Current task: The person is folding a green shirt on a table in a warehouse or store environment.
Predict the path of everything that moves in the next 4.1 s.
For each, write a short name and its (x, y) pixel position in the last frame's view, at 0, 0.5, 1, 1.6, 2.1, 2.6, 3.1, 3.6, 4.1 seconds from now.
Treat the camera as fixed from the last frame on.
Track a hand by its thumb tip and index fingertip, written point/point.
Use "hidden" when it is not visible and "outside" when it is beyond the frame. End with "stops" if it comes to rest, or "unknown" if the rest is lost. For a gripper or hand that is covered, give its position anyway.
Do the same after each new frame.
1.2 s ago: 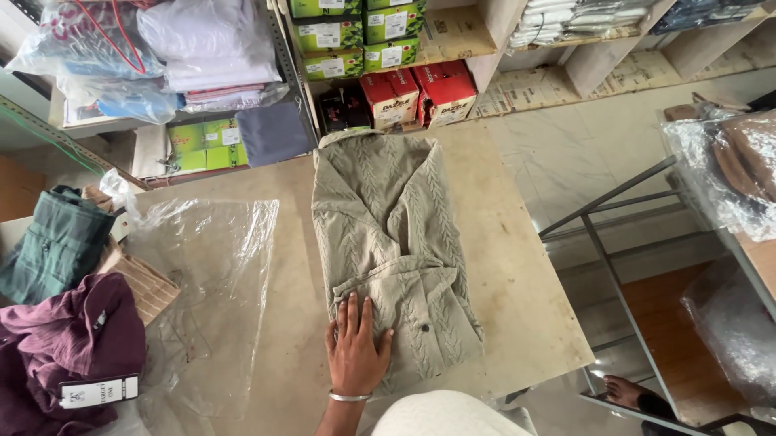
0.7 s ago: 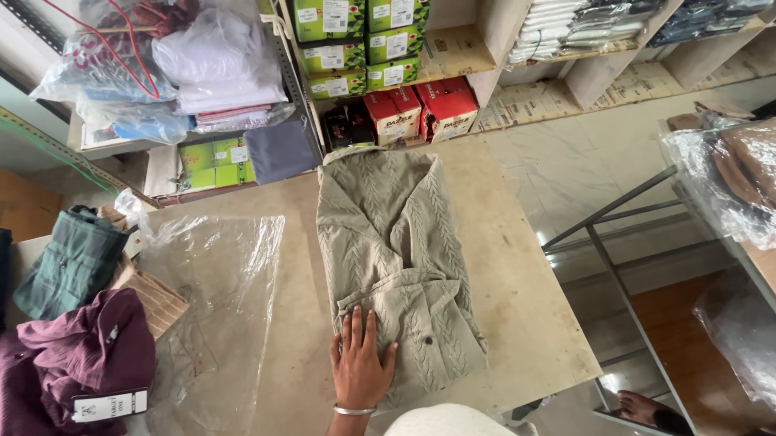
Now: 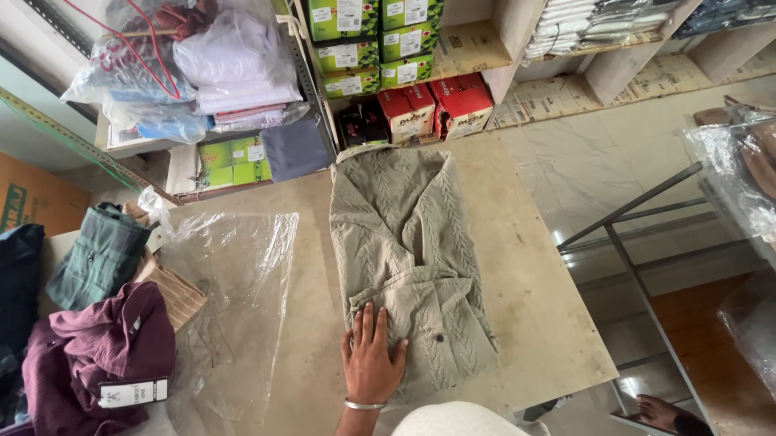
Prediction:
olive green patterned shirt: (410, 270) (410, 270) (416, 259) (417, 259) (417, 264) (416, 256) stops
left hand: (402, 343)/(379, 309) (387, 321)/(350, 302) (364, 307)/(359, 301) (366, 289)/(366, 279) (432, 300)/(429, 269) (438, 295)/(429, 266) (432, 327)/(425, 287) (410, 353)/(389, 329) (383, 336)/(374, 320)
right hand: (642, 387)/(632, 394) (521, 287)/(538, 260) (479, 300)/(491, 281) (481, 302)/(487, 284) (451, 302)/(451, 265) (444, 296)/(441, 266) (458, 321)/(459, 284) (475, 338)/(483, 303) (475, 318)/(480, 306)

